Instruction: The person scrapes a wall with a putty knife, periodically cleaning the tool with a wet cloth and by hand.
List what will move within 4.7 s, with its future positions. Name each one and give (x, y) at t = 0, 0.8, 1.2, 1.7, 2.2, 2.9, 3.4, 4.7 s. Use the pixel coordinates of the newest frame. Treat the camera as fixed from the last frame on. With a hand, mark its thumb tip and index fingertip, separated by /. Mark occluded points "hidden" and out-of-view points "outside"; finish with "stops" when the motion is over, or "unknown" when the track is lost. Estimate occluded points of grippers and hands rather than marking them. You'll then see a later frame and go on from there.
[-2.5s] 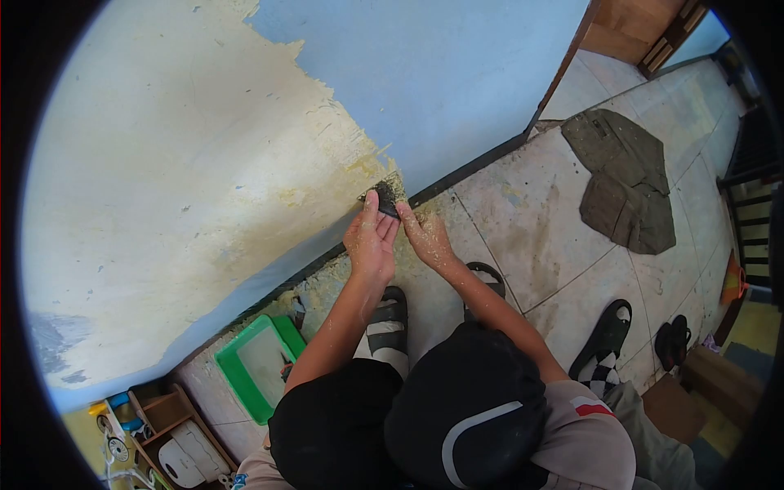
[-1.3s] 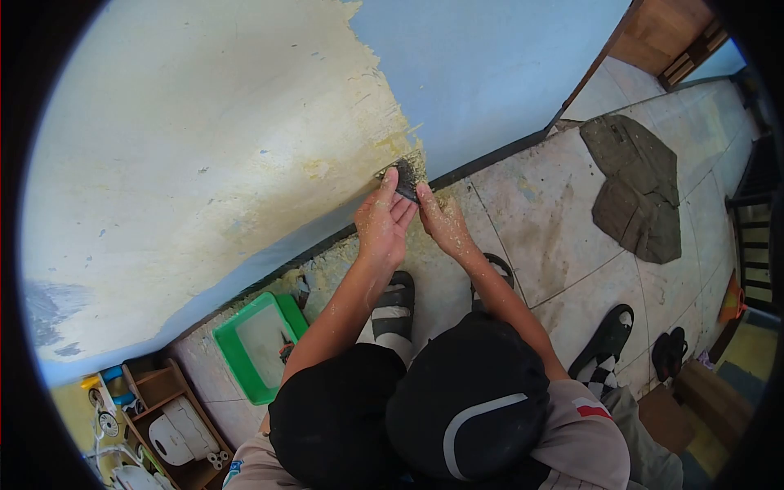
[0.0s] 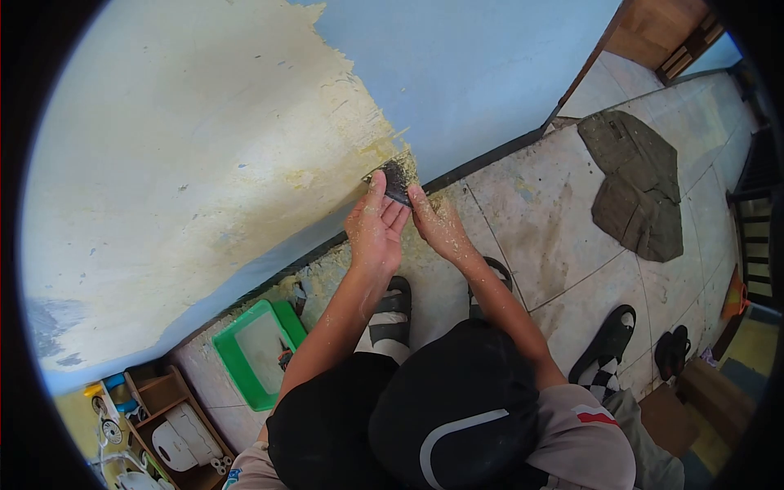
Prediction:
metal putty knife: (398, 186) (391, 181) (372, 170) (425, 184) (498, 189) (451, 210) (409, 188) (386, 178)
left hand: (377, 176)/(383, 185) (367, 171)/(380, 176) (338, 164)/(357, 163) (388, 206)/(401, 203) (363, 306)/(360, 263) (426, 231)/(403, 220) (407, 175)/(412, 188) (382, 160)/(392, 171)
right hand: (412, 188)/(420, 226) (408, 186)/(413, 212) (393, 170)/(393, 183) (442, 197)/(465, 230) (518, 210)/(560, 167) (451, 220)/(468, 252) (418, 196)/(434, 232) (395, 181)/(413, 203)

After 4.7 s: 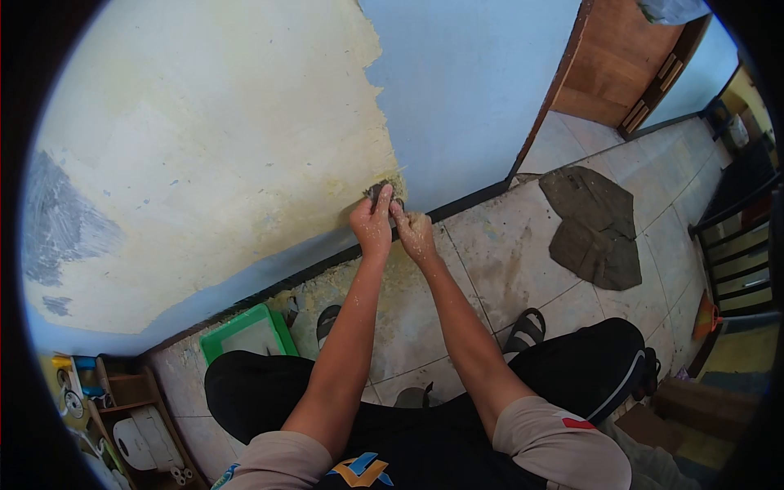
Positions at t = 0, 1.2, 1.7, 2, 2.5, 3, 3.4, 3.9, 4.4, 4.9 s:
metal putty knife: (387, 200) (389, 200) (389, 199) (389, 197) (388, 196) (374, 179) (390, 199) (363, 154) (383, 198) (375, 181)
left hand: (387, 186)/(392, 195) (396, 192)/(398, 214) (393, 192)/(396, 211) (393, 191)/(398, 212) (390, 189)/(398, 209) (379, 172)/(389, 191) (394, 194)/(399, 215) (362, 155)/(374, 178) (386, 192)/(389, 215) (379, 173)/(377, 201)
right hand: (394, 202)/(403, 223) (399, 209)/(399, 224) (398, 206)/(405, 223) (399, 206)/(405, 223) (400, 207)/(404, 219) (387, 188)/(391, 204) (401, 209)/(405, 230) (372, 169)/(376, 185) (392, 208)/(398, 227) (387, 189)/(382, 184)

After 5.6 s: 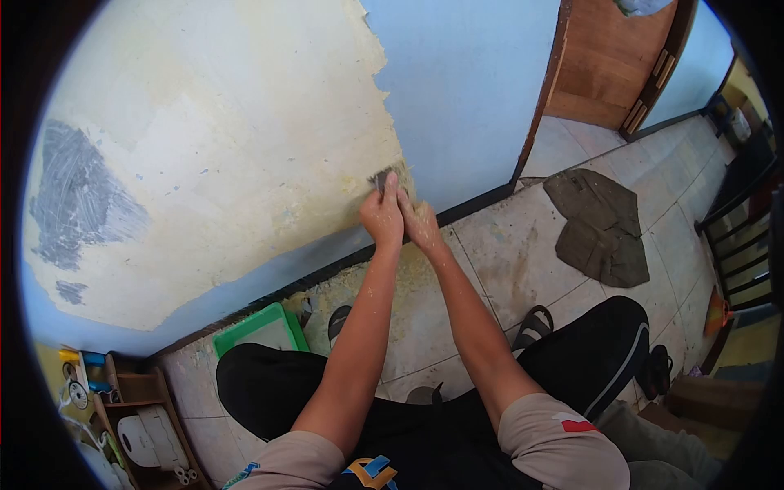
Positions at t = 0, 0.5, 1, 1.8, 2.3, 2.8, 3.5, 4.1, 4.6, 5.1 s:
metal putty knife: (391, 184) (387, 222) (422, 266) (374, 245) (368, 139) (372, 125) (382, 132) (373, 90) (396, 115) (392, 127)
left hand: (392, 175)/(396, 197) (389, 215)/(390, 228) (391, 293)/(386, 297) (354, 250)/(357, 250) (359, 137)/(342, 147) (371, 111)/(361, 130) (377, 121)/(373, 141) (367, 80)/(366, 107) (388, 106)/(386, 131) (385, 119)/(382, 145)
right hand: (400, 190)/(404, 215) (399, 227)/(398, 249) (422, 278)/(440, 282) (374, 247)/(379, 273) (376, 161)/(354, 204) (383, 136)/(378, 181) (389, 142)/(395, 178) (383, 105)/(393, 151) (403, 128)/(412, 169) (400, 140)/(408, 183)

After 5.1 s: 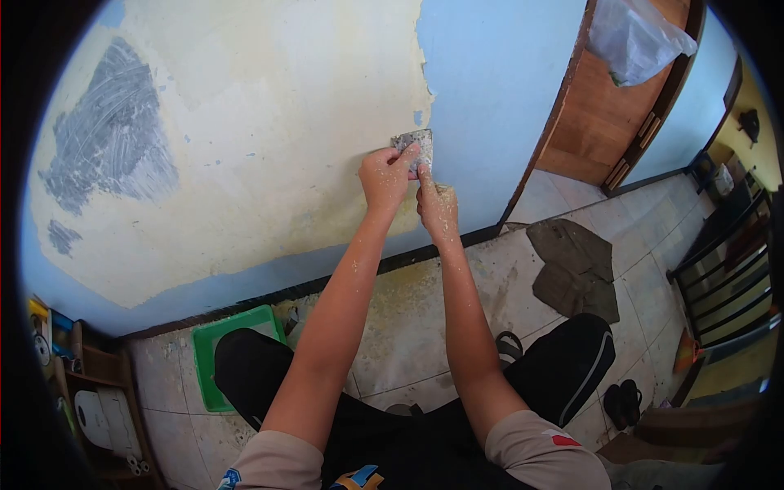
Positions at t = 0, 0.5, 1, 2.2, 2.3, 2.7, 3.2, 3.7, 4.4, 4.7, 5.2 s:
metal putty knife: (419, 157) (414, 148) (409, 128) (426, 99) (427, 95) (424, 72) (429, 50) (422, 74) (426, 48) (428, 40) (427, 35)
left hand: (416, 149)/(409, 169) (411, 139)/(407, 159) (408, 122)/(403, 139) (422, 88)/(415, 105) (424, 83)/(416, 100) (421, 63)/(414, 79) (422, 45)/(420, 59) (421, 69)/(420, 82) (420, 41)/(417, 53) (422, 32)/(418, 46) (423, 28)/(419, 45)
right hand: (423, 169)/(423, 205) (418, 161)/(419, 199) (414, 141)/(419, 178) (429, 110)/(422, 141) (430, 105)/(426, 141) (432, 78)/(430, 122) (434, 58)/(440, 102) (435, 82)/(441, 126) (433, 56)/(434, 98) (434, 49)/(438, 90) (436, 44)/(437, 88)

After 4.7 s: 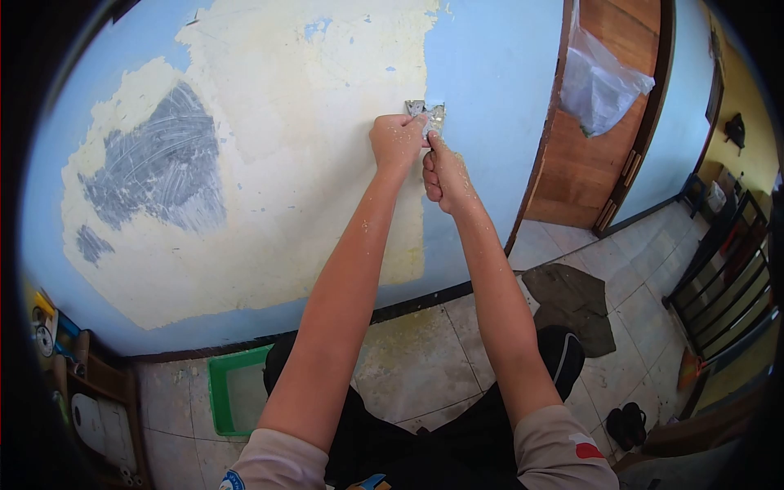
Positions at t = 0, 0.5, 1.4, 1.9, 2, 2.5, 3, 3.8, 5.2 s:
metal putty knife: (430, 125) (429, 121) (436, 51) (431, 129) (430, 119) (434, 110) (434, 110) (440, 121) (441, 117)
left hand: (425, 119)/(422, 128) (426, 115)/(423, 129) (428, 45)/(422, 58) (429, 121)/(426, 137) (427, 114)/(425, 131) (429, 100)/(425, 117) (429, 103)/(424, 120) (437, 107)/(434, 122) (440, 106)/(439, 117)
right hand: (434, 132)/(437, 165) (436, 129)/(436, 164) (438, 55)/(442, 85) (438, 137)/(440, 171) (437, 128)/(441, 162) (439, 116)/(444, 147) (439, 118)/(441, 149) (444, 123)/(454, 154) (455, 122)/(455, 158)

